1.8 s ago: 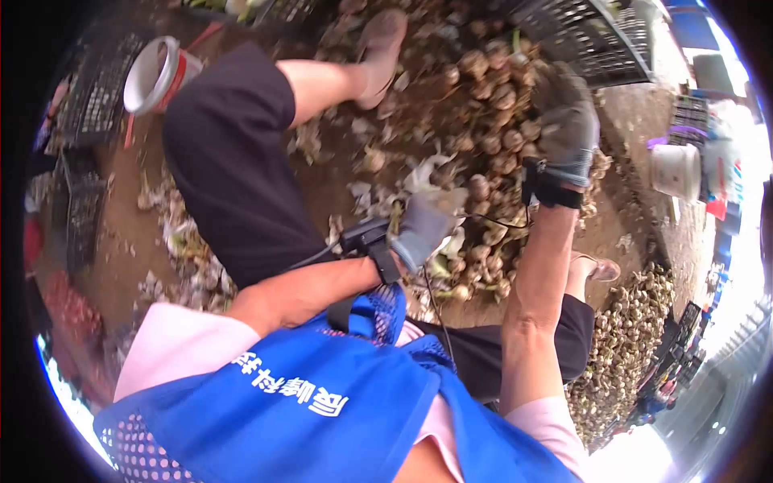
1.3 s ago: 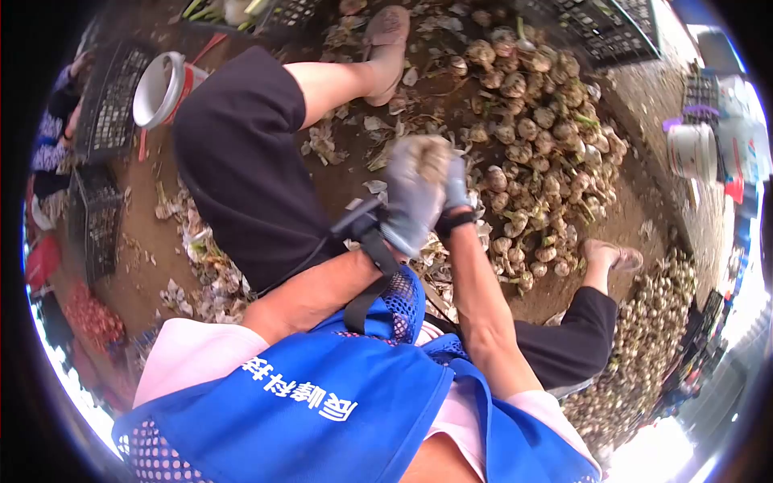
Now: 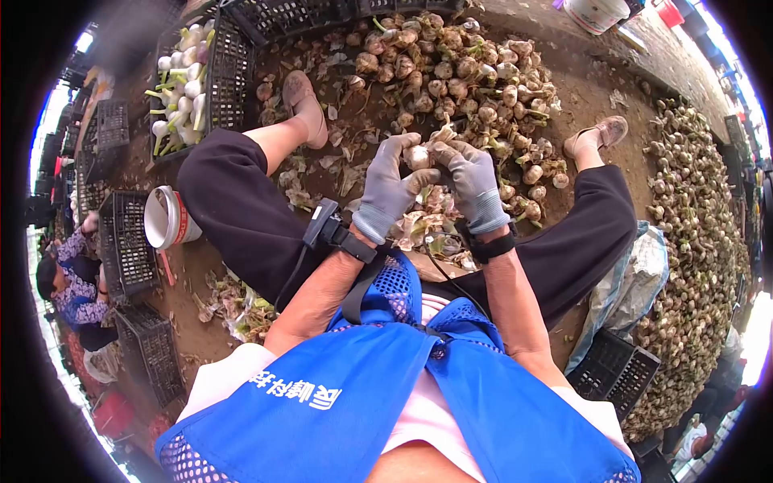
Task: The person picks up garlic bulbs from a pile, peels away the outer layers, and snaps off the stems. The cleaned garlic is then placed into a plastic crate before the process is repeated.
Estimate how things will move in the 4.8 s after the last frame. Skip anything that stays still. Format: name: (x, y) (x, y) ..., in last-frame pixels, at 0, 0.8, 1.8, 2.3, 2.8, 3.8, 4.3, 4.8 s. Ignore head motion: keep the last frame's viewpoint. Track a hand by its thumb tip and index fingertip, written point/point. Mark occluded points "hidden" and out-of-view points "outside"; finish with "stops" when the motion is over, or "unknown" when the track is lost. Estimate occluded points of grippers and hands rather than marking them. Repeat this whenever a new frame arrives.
garlic bulb: (418, 157) (419, 160) (408, 167) (418, 169) (389, 153) hidden hidden hidden
garlic bulb: hidden hidden hidden hidden hidden hidden (484, 120) (424, 156)
left hand: (438, 173)/(417, 139) (437, 179)/(419, 142) (399, 147)/(411, 144) (424, 155)/(425, 154) (371, 134)/(393, 131) (373, 145)/(387, 148) (403, 148)/(411, 149) (423, 146)/(427, 140)
right hand: (442, 145)/(433, 144) (435, 168)/(430, 158) (431, 171)/(422, 167) (439, 180)/(428, 169) (442, 177)/(437, 167) (422, 78)/(429, 73) (486, 122)/(489, 122) (454, 145)/(446, 144)

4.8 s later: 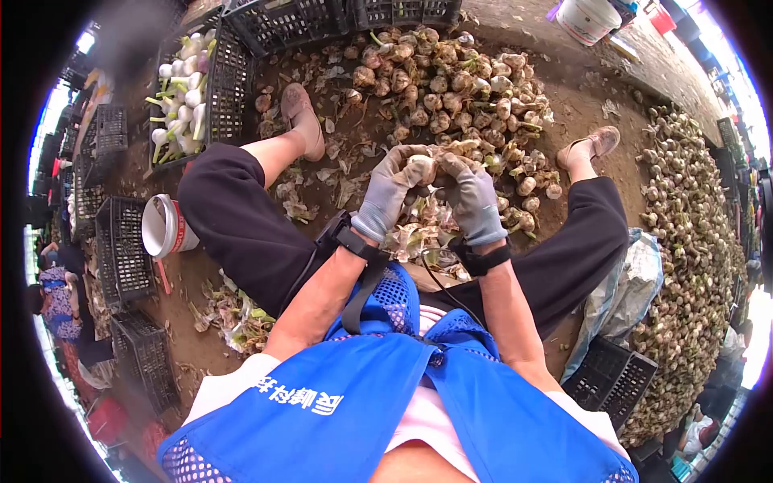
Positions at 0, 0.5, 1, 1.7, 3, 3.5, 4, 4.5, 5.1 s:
garlic bulb: (420, 169) (420, 169) (404, 180) (397, 175) (405, 181) (408, 185) (408, 181) (405, 176) (387, 184)
left hand: (420, 159)/(424, 153) (412, 158)/(419, 152) (385, 158)/(403, 173) (389, 156)/(405, 171) (404, 164)/(410, 160) (402, 169)/(409, 160) (418, 164)/(413, 164) (391, 155)/(408, 152) (368, 161)/(386, 163)
right hand: (450, 158)/(442, 157) (448, 169)/(437, 160) (425, 178)/(420, 171) (434, 188)/(422, 178) (417, 177)/(416, 167) (426, 174)/(417, 169) (428, 177)/(427, 158) (432, 202)/(422, 189) (400, 212)/(402, 212)

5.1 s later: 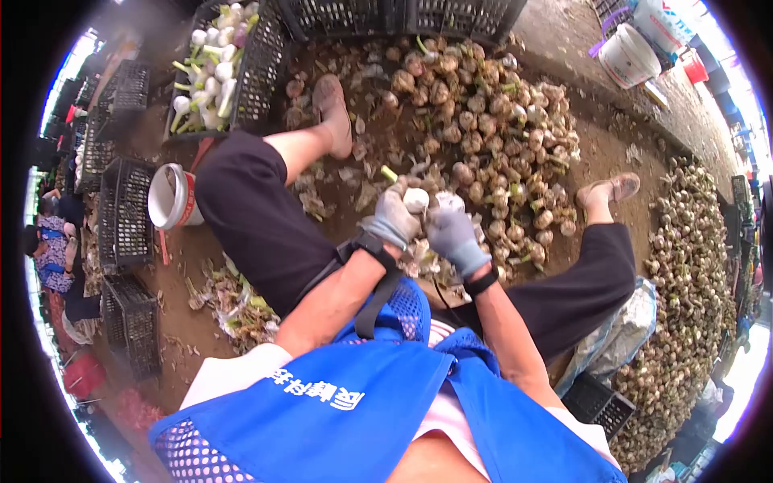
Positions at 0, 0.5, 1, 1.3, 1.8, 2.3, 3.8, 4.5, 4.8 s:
garlic bulb: (415, 200) (432, 180) hidden hidden hidden hidden hidden hidden hidden
garlic bulb: hidden hidden hidden hidden (452, 199) (451, 199) (447, 193) (441, 201) (429, 192)
left hand: (400, 173)/(418, 178) (424, 179)/(422, 170) (407, 169)/(419, 176) (425, 180)/(437, 191) (442, 179)/(457, 176) (449, 189)/(458, 182) (441, 181)/(445, 176) (436, 176)/(445, 181) (417, 165)/(434, 175)
right hand: (424, 230)/(426, 230) (434, 163)/(430, 156) (482, 167)/(493, 168) (501, 198)/(504, 190) (455, 202)/(459, 189) (476, 192)/(468, 186) (457, 215)/(453, 204) (482, 200)/(476, 194) (462, 214)/(461, 200)

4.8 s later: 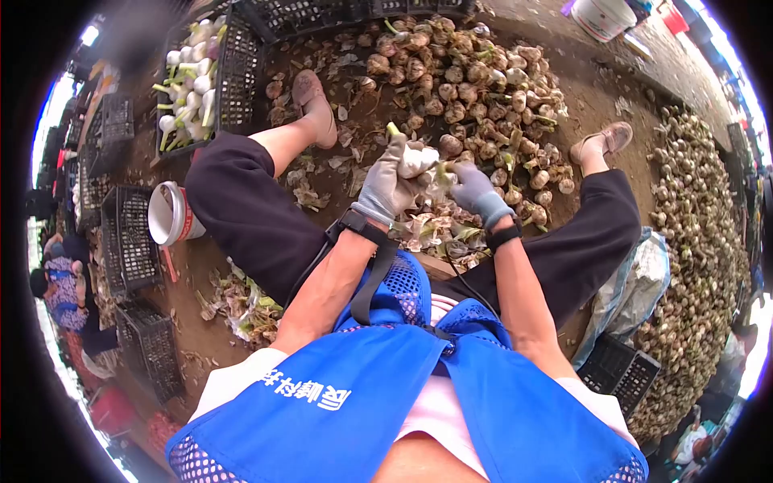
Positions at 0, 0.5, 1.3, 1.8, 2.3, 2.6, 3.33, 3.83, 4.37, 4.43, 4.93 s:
garlic bulb: (412, 161) (427, 178) (420, 164) (410, 170) (407, 166) (406, 163) (414, 81) hidden hidden hidden hidden
left hand: (395, 136)/(415, 144) (421, 158)/(430, 159) (401, 153)/(412, 154) (402, 139)/(405, 141) (398, 136)/(396, 139) (400, 137)/(400, 139) (373, 148)/(380, 154) (376, 147)/(384, 150) (385, 155)/(396, 161) (392, 156)/(401, 162) (412, 149)/(420, 150)
right hand: (452, 181)/(450, 168) (447, 177)/(443, 176) (445, 178)/(433, 175) (432, 163)/(428, 167) (435, 179)/(432, 159) (424, 169)/(423, 152) (423, 76)/(416, 76) (456, 151)/(456, 147) (470, 160)/(490, 168) (471, 159)/(491, 166) (455, 144)/(460, 148)

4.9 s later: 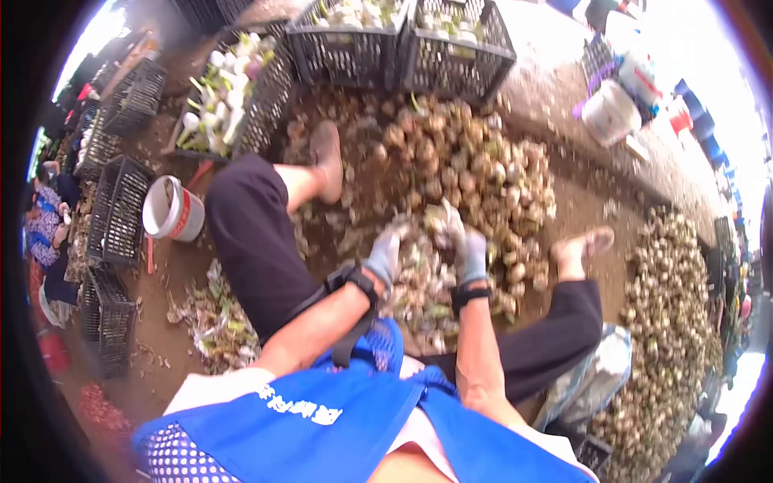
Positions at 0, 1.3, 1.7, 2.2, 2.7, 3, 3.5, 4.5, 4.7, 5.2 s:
garlic bulb: (440, 226) (428, 247) (423, 245) (423, 246) (419, 248) (414, 248) (412, 248) (431, 272) (431, 262) (420, 250)
left hand: (407, 226)/(414, 229) (422, 235)/(433, 233) (421, 235)/(426, 232) (426, 231)/(424, 231) (416, 226)/(424, 235) (405, 222)/(429, 241) (408, 228)/(423, 236) (432, 262)/(440, 261) (425, 247)/(443, 245) (414, 225)/(428, 233)
right hand: (445, 229)/(450, 233) (448, 244)/(443, 239) (440, 243)/(435, 241) (442, 241)/(437, 241) (433, 256)/(430, 250) (439, 250)/(435, 240) (436, 255)/(431, 247) (465, 263)/(455, 256) (465, 262)/(456, 251) (459, 245)/(457, 240)

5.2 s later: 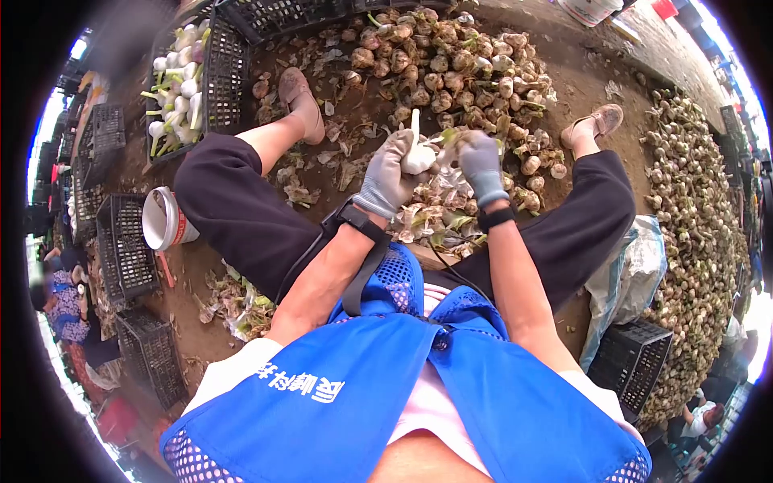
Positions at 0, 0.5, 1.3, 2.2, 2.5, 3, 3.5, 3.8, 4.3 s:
garlic bulb: (417, 157) (412, 164) (402, 145) (383, 144) (382, 148) (384, 156) (349, 23) hidden hidden
heap of garlic peels: (440, 211) (440, 211) (440, 211) (440, 211) (440, 211) (440, 211) (440, 211) (440, 211) (420, 213)
left hand: (403, 132)/(420, 137) (416, 142)/(423, 141) (389, 129)/(399, 126) (361, 130)/(378, 125) (362, 135)/(375, 134) (380, 143)/(383, 144) (371, 140)/(374, 141) (360, 139)/(369, 140) (360, 139)/(371, 140)
right hand: (460, 145)/(456, 140) (434, 161)/(431, 150) (434, 155)/(436, 134) (411, 202)/(416, 193) (392, 175)/(384, 174) (396, 170)/(402, 142) (363, 33)/(365, 28) (424, 31)/(418, 38) (378, 210)/(388, 199)

